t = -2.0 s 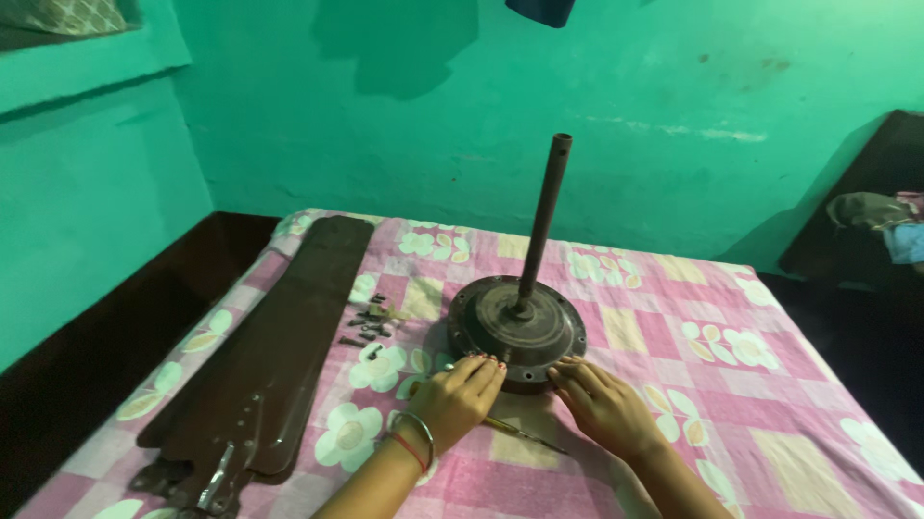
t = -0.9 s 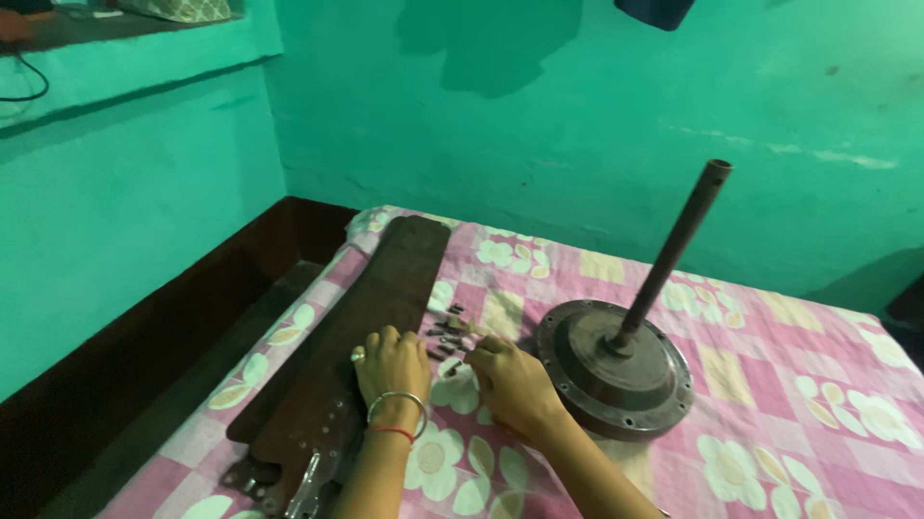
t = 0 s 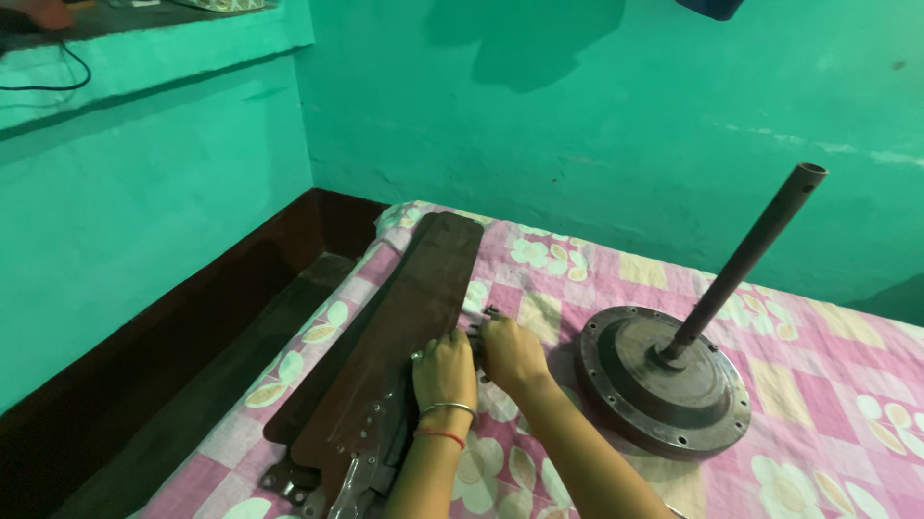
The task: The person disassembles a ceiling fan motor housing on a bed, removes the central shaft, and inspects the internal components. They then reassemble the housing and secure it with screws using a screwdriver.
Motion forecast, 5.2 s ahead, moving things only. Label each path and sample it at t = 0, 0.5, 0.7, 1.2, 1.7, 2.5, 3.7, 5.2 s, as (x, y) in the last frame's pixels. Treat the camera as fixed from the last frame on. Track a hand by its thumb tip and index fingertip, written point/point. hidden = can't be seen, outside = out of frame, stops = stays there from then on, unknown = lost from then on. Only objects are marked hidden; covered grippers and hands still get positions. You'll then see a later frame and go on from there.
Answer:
left hand: (459, 346)/(460, 344) (481, 347)/(478, 350) (524, 354)/(525, 343) (600, 439)/(638, 407) (595, 439)/(635, 406) (590, 434)/(636, 406) (498, 317)/(488, 313) (695, 431)/(696, 417)
right hand: (490, 349)/(491, 343) (580, 358)/(573, 341) (643, 383)/(642, 371) (696, 445)/(696, 431) (697, 453)/(692, 428) (706, 452)/(705, 414) (725, 413)/(734, 381) (733, 418)/(736, 388)

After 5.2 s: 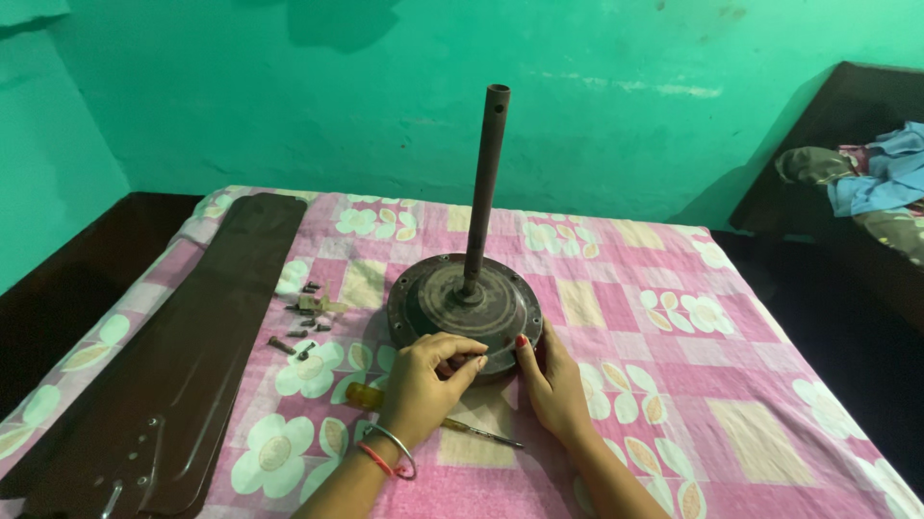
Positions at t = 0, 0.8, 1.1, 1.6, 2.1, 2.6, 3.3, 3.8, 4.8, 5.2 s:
yellow-handled screwdriver: (445, 421) (445, 421) (445, 421) (419, 408) (402, 387) (419, 301) (472, 278) (492, 273) (516, 259) (505, 259)
left hand: (481, 359)/(482, 346) (481, 365)/(483, 356) (467, 357)/(471, 346) (380, 404)/(381, 378) (377, 367)/(384, 346) (428, 276)/(401, 222) (488, 248)/(455, 197) (506, 243)/(476, 191) (527, 245)/(511, 187) (516, 241)/(499, 183)
right hand: (521, 338)/(527, 311) (522, 338)/(527, 310) (524, 337)/(534, 311) (518, 350)/(525, 333) (495, 374)/(496, 346) (485, 375)/(482, 354) stops

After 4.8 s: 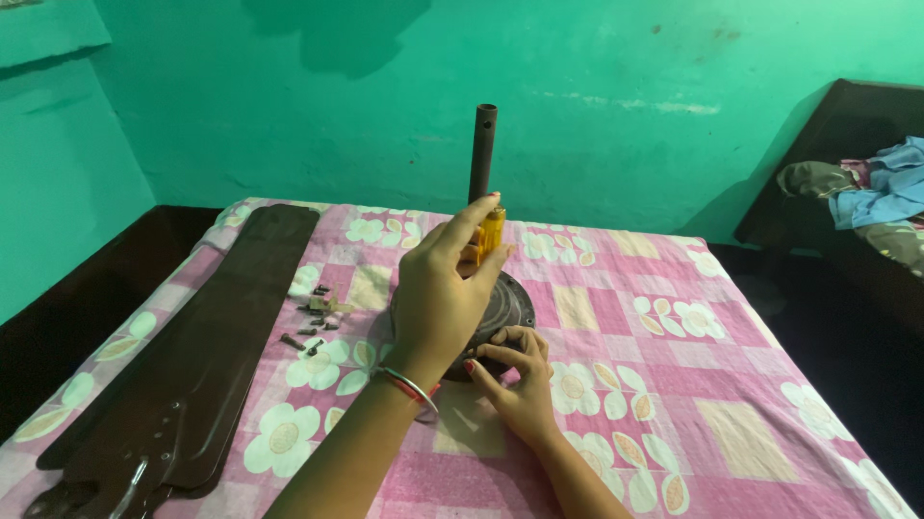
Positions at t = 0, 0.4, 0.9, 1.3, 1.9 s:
yellow-handled screwdriver: (488, 252) (480, 252) (486, 261) (488, 258) (466, 264)

